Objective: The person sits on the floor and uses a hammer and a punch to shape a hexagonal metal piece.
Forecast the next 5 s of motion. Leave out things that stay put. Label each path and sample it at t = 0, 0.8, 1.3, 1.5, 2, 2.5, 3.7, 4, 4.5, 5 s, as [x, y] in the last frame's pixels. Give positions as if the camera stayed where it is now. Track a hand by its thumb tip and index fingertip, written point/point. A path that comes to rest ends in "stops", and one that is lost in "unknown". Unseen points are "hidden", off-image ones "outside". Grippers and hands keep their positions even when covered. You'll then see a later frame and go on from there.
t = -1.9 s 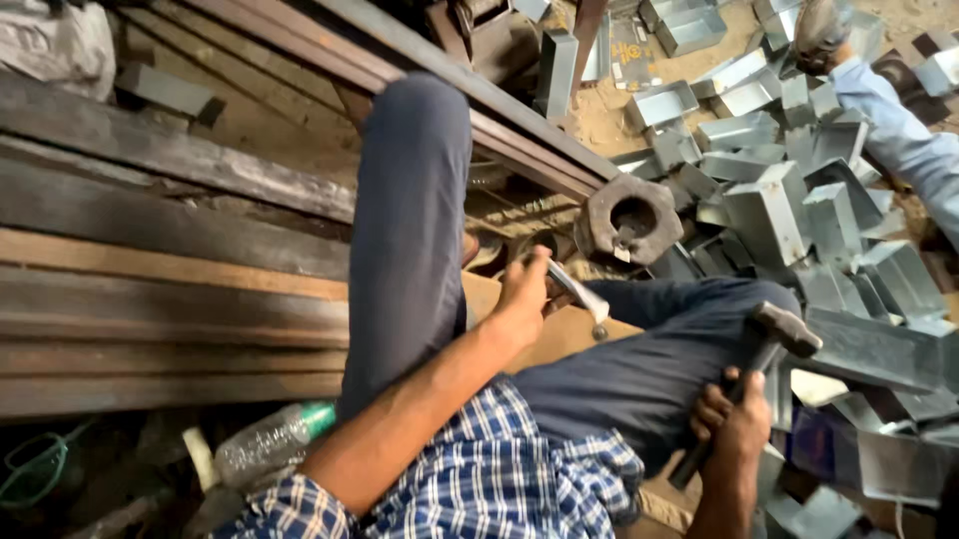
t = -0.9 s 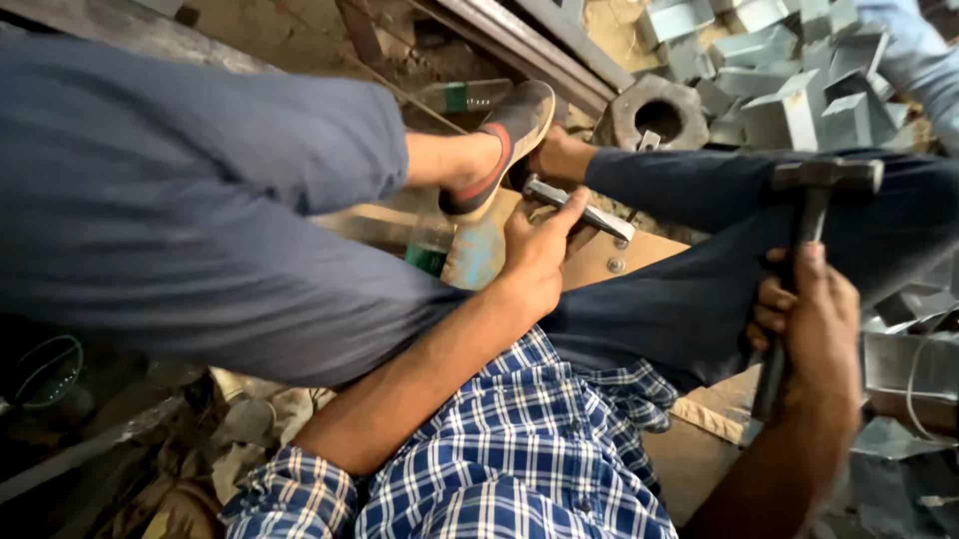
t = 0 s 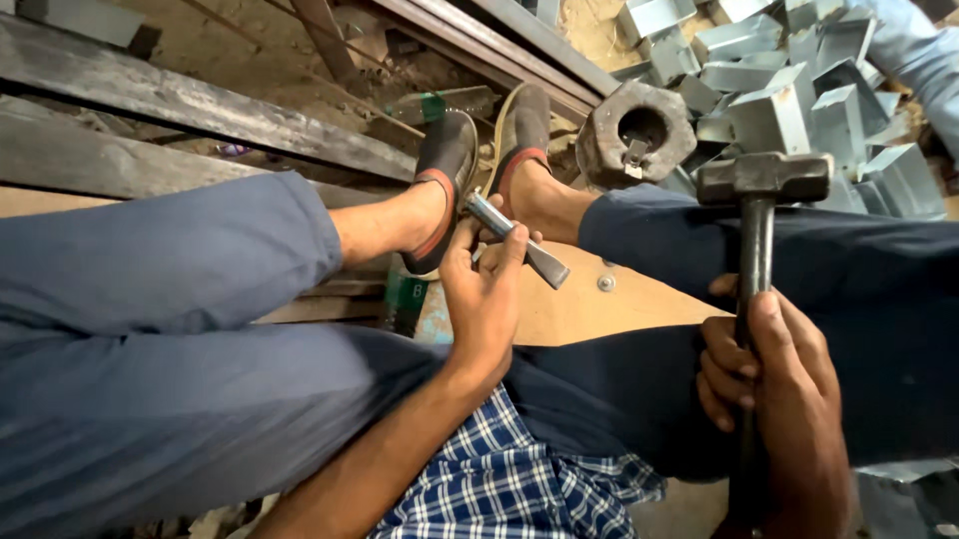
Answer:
small sledge hammer: [757, 262] [635, 183] [796, 236] [789, 286] [719, 293] [706, 257] [711, 188] [889, 305] outside [937, 319]
steel chisel punch: [517, 241] [517, 222] outside [689, 36] [665, 105] [659, 122] [640, 141] [635, 146] stops
left hand: [521, 232]/[507, 206] [539, 244]/[535, 207] [698, 39]/outside [695, 61]/[688, 45] [662, 132]/[660, 101] [654, 147]/[657, 117] [630, 172]/[633, 148] [630, 172]/[635, 146] [638, 173]/[639, 146] [641, 173]/[641, 151]
right hand: [766, 290]/[715, 293] [662, 224]/[604, 233] [793, 302]/[731, 282] [780, 338]/[723, 320] [711, 325]/[681, 312] [688, 281]/[666, 286] [686, 224]/[688, 232] [702, 230]/[711, 238] [753, 234]/[742, 251] [758, 236]/[760, 252]

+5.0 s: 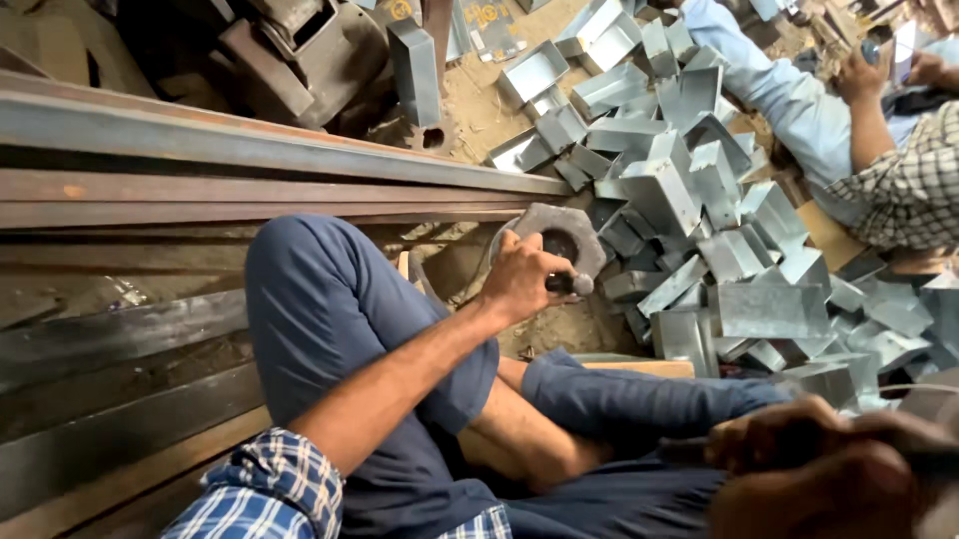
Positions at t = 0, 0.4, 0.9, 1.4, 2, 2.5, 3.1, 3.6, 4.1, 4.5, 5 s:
small sledge hammer: [884, 457] [765, 335] [680, 290] [646, 309] [663, 283] [622, 258] [621, 245] [634, 244] [664, 291] [717, 284] [679, 253]
steel chisel punch: [571, 283] [569, 289] [568, 263] [573, 272] stops
large hexagonal metal nut: [556, 249] [556, 249] [556, 249] [556, 249] [555, 250] [557, 246] [553, 244] [557, 237] [549, 227] [540, 236] [565, 233]
left hand: [580, 298]/[575, 276] [569, 281]/[580, 273] [578, 286]/[570, 259] [578, 295]/[570, 271] [541, 214]/[511, 188] [543, 230]/[527, 199] [531, 231]/[510, 206] [530, 232]/[499, 200] [525, 225]/[488, 191] [513, 230]/[491, 209] [539, 224]/[520, 195]
right hand: [707, 372]/[711, 383] [724, 384]/[727, 384] [666, 350]/[665, 355] [633, 351]/[624, 367] [631, 291]/[634, 284] [596, 290]/[601, 275] [598, 282]/[601, 265] [607, 284]/[604, 266] [631, 312]/[637, 290] [704, 288]/[692, 272] [665, 263]/[647, 258]

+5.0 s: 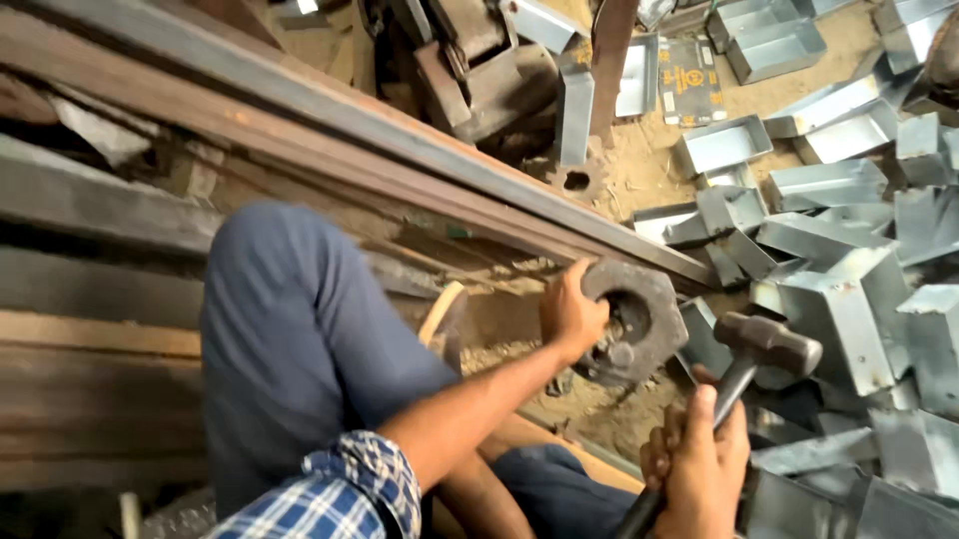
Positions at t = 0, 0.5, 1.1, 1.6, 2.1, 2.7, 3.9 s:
small sledge hammer: [731, 389] [663, 367] [640, 424] [624, 444] outside [639, 447] [627, 412]
steel chisel punch: [619, 353] [619, 353] [610, 355] [588, 366] [581, 362] stops
large hexagonal metal nut: [626, 320] [622, 322] [595, 325] [595, 325] [595, 325] [616, 322] [629, 327]
left hand: [603, 302]/[593, 267] [616, 308]/[593, 256] [598, 392]/[607, 345] [603, 388]/[611, 357] [594, 377]/[605, 354] [614, 287]/[599, 249] [615, 284]/[608, 271]
right hand: [703, 392]/[692, 380] [656, 380]/[641, 387] [626, 439]/[606, 450] [596, 460]/[605, 454] [657, 538]/outside [611, 469]/[614, 485] [602, 432]/[618, 445]

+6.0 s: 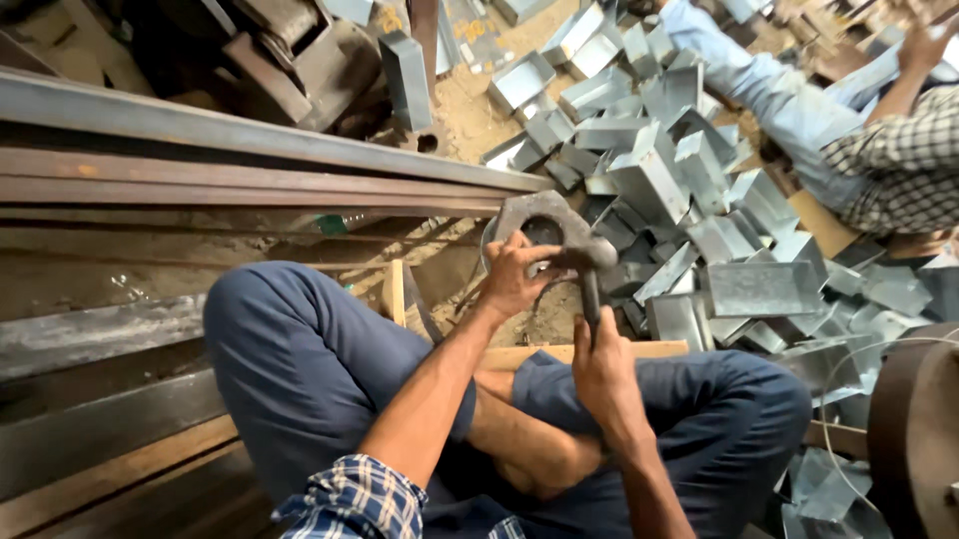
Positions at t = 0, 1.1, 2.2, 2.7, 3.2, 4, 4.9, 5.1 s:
small sledge hammer: [589, 295] [874, 322] [882, 347] [834, 307] [652, 255] [660, 247] [612, 234] [607, 236]
left hand: [563, 279]/[563, 256] [568, 277]/[567, 256] [559, 279]/[570, 253] [567, 273]/[576, 249] [560, 283]/[572, 257] [522, 248]/[532, 219] [526, 241]/[498, 238] [530, 241]/[501, 235]
right hand: [599, 325]/[610, 320] [676, 333]/[683, 323] [706, 322]/[727, 311] [736, 310]/[737, 315] [672, 312]/[664, 319] [637, 254]/[634, 266] [593, 251]/[585, 246] [589, 248]/[583, 253]

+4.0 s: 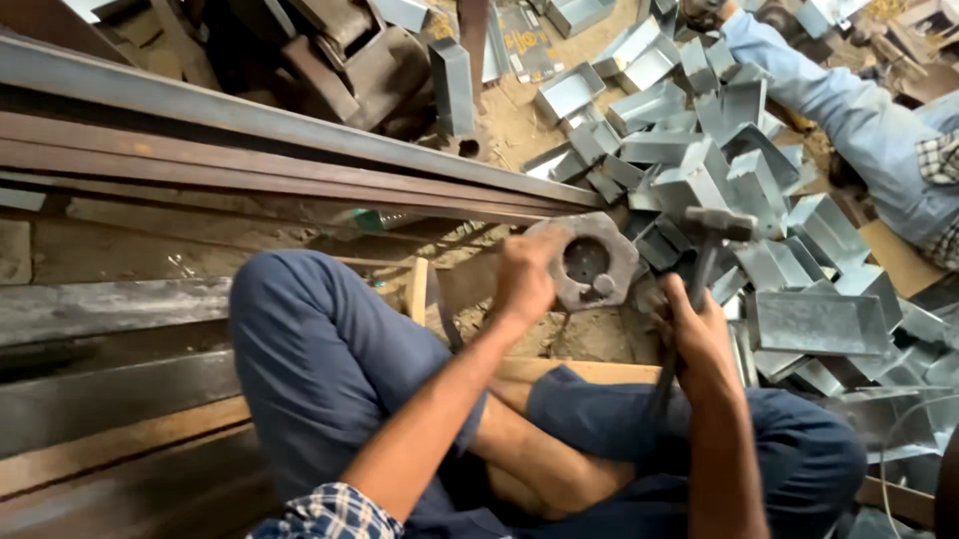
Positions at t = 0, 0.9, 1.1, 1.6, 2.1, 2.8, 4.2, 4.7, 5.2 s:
small sledge hammer: [700, 277] [648, 257] [642, 258] [652, 261] [723, 303] [638, 313] [662, 310] [628, 327] [901, 424]
left hand: [549, 264]/[563, 234] [555, 255]/[527, 249] [559, 256]/[530, 246] [562, 257]/[525, 254] [589, 314]/[593, 265] [599, 299]/[596, 277] [603, 301]/[600, 280] [593, 312]/[598, 289] [606, 312]/[605, 290]
right hand: [673, 282]/[668, 295] [625, 273]/[617, 267] [621, 270]/[614, 274] [629, 279]/[622, 279] [705, 337]/[688, 327] [642, 342]/[644, 349] [659, 337]/[650, 360] [626, 349]/[631, 359] [700, 394]/[711, 386]

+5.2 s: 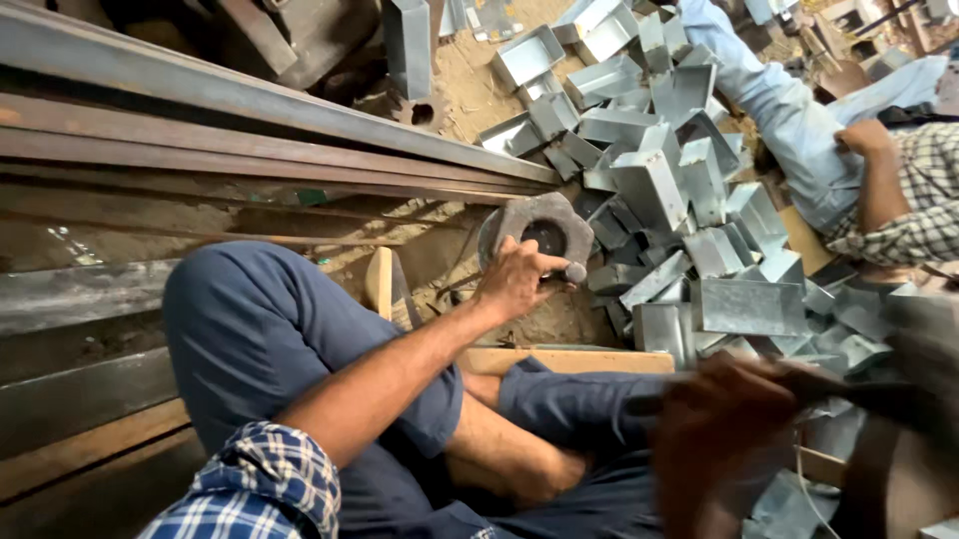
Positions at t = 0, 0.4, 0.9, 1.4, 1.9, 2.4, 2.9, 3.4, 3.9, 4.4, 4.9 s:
small sledge hammer: [839, 392] [693, 304] [635, 317] [630, 285] [616, 287] [612, 279] [608, 272] [610, 285] [615, 267] [614, 268] [613, 280]
steel chisel punch: [565, 274] [567, 268] [551, 283] [559, 279] [528, 248] [539, 227] [560, 242] [577, 266] [565, 272] stops
large hexagonal metal nut: [544, 238] [544, 238] [544, 238] [544, 238] [544, 238] [544, 238] [544, 238] [544, 238] [537, 231] [531, 235] [525, 234]
left hand: [570, 292]/[569, 269] [570, 283]/[570, 262] [558, 294]/[566, 270] [574, 255]/[567, 289] [526, 208]/[541, 234] [524, 186]/[538, 213] [561, 217]/[570, 244] [596, 262]/[590, 253] [516, 213]/[470, 185] [521, 231]/[490, 202] [518, 230]/[486, 187]
right hand: [662, 370]/[671, 362] [661, 356]/[667, 364] [630, 344]/[628, 364] [627, 288]/[611, 299] [613, 286]/[600, 302] [606, 285]/[597, 301] [601, 280]/[594, 296] [605, 287]/[598, 300] [615, 267]/[596, 276] [610, 273]/[595, 282] [613, 283]/[597, 291]

